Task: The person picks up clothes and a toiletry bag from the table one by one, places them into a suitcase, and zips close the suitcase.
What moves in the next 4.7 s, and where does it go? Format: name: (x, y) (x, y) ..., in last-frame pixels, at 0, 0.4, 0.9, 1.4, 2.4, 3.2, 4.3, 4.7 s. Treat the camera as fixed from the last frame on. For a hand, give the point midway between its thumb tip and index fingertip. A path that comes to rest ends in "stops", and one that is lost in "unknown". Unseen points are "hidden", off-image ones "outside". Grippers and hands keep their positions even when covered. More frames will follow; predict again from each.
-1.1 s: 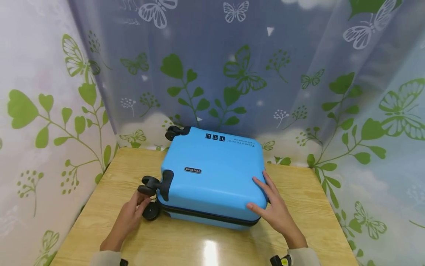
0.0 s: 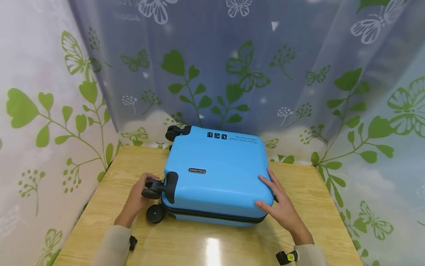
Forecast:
left hand: (159, 178) (166, 159) (170, 167) (173, 183) (166, 142) (172, 145) (163, 161) (165, 176)
right hand: (256, 184) (256, 184) (262, 183) (269, 176) (271, 182) (269, 182) (270, 171) (260, 171)

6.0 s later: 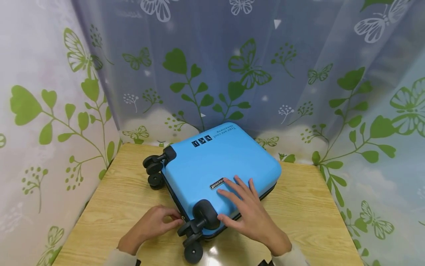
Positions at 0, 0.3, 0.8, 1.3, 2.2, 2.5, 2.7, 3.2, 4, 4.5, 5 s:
blue hard-shell suitcase: (218, 177) (219, 176) (218, 176) (218, 177) (218, 176) (218, 176) (219, 176) (218, 177) (210, 175) stops
left hand: (184, 217) (184, 219) (178, 212) (165, 192) (147, 162) (157, 150) (165, 150) (164, 156) (157, 172) (162, 162) (163, 163)
right hand: (217, 199) (211, 202) (211, 203) (212, 204) (242, 189) (253, 186) (254, 187) (256, 185) (254, 172) (248, 181) (246, 184)

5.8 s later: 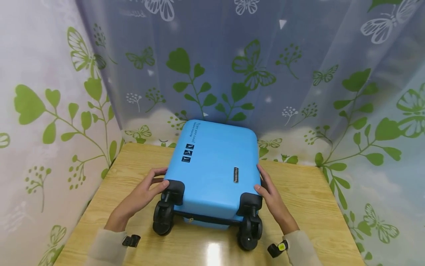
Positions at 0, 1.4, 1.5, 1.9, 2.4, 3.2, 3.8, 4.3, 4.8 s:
left hand: (170, 174) (174, 214) (178, 217) (194, 221) (198, 222) (197, 224) (182, 221) (164, 215) (158, 202)
right hand: (255, 171) (242, 184) (240, 186) (232, 194) (231, 196) (237, 194) (237, 195) (233, 198) (233, 196)

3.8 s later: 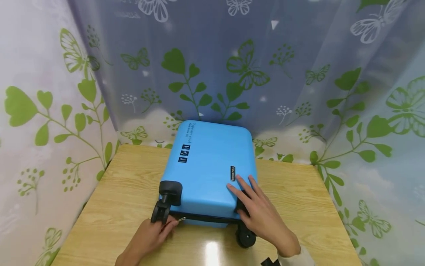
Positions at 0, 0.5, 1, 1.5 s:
left hand: (179, 221) (161, 215) (154, 203) (157, 188)

